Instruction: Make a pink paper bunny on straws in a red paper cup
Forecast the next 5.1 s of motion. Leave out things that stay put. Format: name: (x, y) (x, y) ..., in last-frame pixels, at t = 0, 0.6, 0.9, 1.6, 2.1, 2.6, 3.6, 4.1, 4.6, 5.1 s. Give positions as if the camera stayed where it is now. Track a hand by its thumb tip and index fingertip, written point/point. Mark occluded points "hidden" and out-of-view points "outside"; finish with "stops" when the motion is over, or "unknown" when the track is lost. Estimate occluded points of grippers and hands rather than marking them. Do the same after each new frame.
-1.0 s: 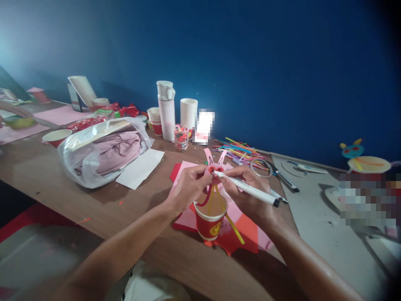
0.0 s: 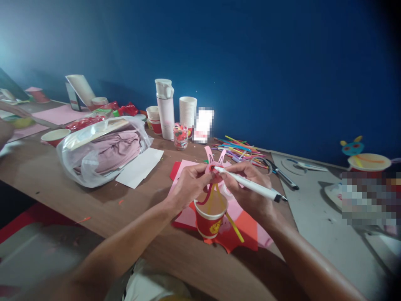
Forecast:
red paper cup with pink bunny on straws: (211, 212) (210, 211) (210, 212) (210, 212) (210, 212) (210, 210) (201, 195) (204, 184) (211, 178) (210, 180)
white marker with black end: (248, 184) (247, 185) (246, 185) (247, 184) (247, 185) (279, 169) (222, 179) (223, 177) (233, 170) (231, 172)
left hand: (223, 171)/(224, 169) (219, 173)/(223, 170) (221, 171)/(224, 170) (224, 173)/(225, 169) (219, 172)/(223, 171) (216, 171)/(218, 172) (201, 160)/(203, 159) (198, 155)/(200, 150) (202, 159)/(201, 151) (211, 177)/(207, 156)
right hand: (223, 173)/(225, 174) (224, 174)/(225, 178) (223, 174)/(223, 179) (223, 173)/(225, 175) (222, 174)/(225, 176) (252, 157)/(255, 153) (203, 203)/(211, 165) (206, 195)/(213, 166) (212, 187)/(221, 159) (211, 187)/(220, 159)

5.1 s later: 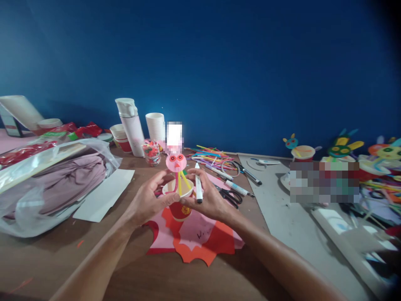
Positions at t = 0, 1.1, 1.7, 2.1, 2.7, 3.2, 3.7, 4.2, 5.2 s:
red paper cup with pink bunny on straws: (179, 196) (179, 195) (177, 193) (180, 199) (175, 209) (173, 216) (176, 221) stops
white marker with black end: (198, 184) (200, 182) (203, 182) (200, 184) (195, 191) (191, 194) (201, 200) (193, 202) (193, 201)
left hand: (179, 194)/(175, 172) (182, 193)/(177, 170) (177, 193)/(171, 169) (179, 196)/(177, 173) (168, 180)/(173, 177) (174, 185)/(174, 186) (174, 189)/(172, 196) (173, 192)/(171, 199) (174, 192)/(176, 197)
right hand: (181, 203)/(187, 173) (184, 199)/(189, 172) (188, 190)/(192, 174) (185, 197)/(190, 176) (181, 208)/(182, 183) (180, 210)/(181, 186) (191, 204)/(183, 190) (185, 206)/(175, 195) (186, 205)/(176, 194)

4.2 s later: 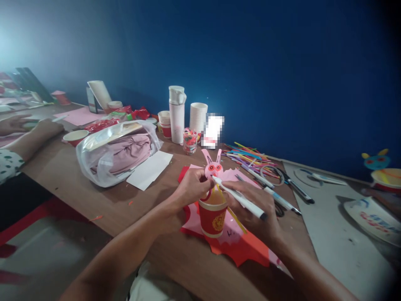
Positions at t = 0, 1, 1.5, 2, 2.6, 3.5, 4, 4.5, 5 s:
white marker with black end: (239, 197) (238, 196) (255, 193) (251, 194) (247, 193) (246, 194) (258, 191) (236, 181) (233, 184)
left hand: (213, 181)/(210, 188) (213, 182)/(214, 187) (214, 179)/(211, 185) (217, 179)/(215, 182) (218, 180)/(219, 181) (217, 180)/(215, 181) (217, 179)/(214, 181) (219, 178)/(217, 176) (218, 177)/(220, 168)
right hand: (228, 199)/(222, 185) (228, 198)/(221, 185) (239, 190)/(235, 183) (236, 195)/(233, 183) (234, 195)/(230, 183) (233, 196)/(228, 183) (242, 189)/(238, 177) (216, 201)/(225, 173) (219, 202)/(221, 179)

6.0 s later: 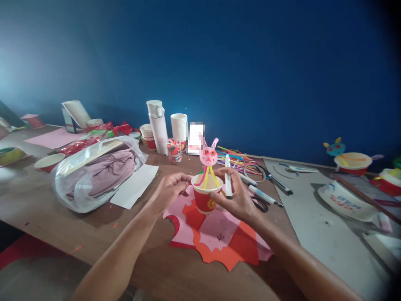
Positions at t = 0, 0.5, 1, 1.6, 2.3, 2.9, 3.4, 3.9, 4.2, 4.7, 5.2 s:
red paper cup with pink bunny on straws: (207, 190) (208, 188) (204, 187) (199, 184) (199, 185) (200, 186) stops
white marker with black end: (228, 177) (230, 175) (227, 178) (219, 176) (220, 176) (220, 177) (218, 176) (221, 177) (222, 177) stops
right hand: (211, 192)/(218, 172) (213, 191)/(220, 170) (210, 195)/(217, 173) (214, 190)/(214, 193) (213, 189)/(212, 188) (219, 188)/(213, 187) (221, 188)/(214, 187) (221, 189)/(215, 188) (222, 189)/(216, 188) (215, 186)/(217, 191) (215, 186)/(218, 192)

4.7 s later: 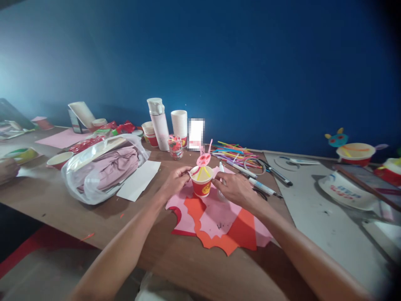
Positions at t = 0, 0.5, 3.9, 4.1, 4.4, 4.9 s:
white marker with black end: (222, 169) (222, 167) (212, 173) (212, 172) stops
left hand: (194, 176)/(198, 170) (193, 177)/(196, 172) (194, 183)/(200, 181) (194, 184)/(198, 182) (195, 180)/(197, 167) unknown
right hand: (214, 178)/(216, 183) (214, 178)/(218, 184) (209, 188)/(210, 193) (209, 187)/(210, 192) (208, 185)/(209, 189) (207, 186)/(208, 189)

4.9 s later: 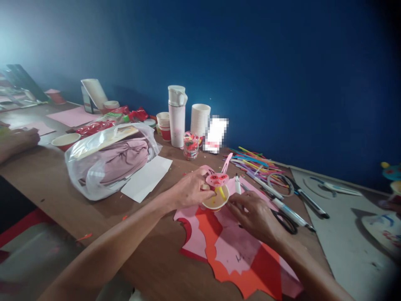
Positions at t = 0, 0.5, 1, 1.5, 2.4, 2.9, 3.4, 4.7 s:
right hand: (229, 204)/(228, 207) (228, 207)/(231, 214) (228, 207)/(228, 210) (226, 207)/(228, 212) (226, 207)/(227, 211) (226, 208)/(230, 214) (227, 203)/(225, 198) (229, 195)/(228, 186)

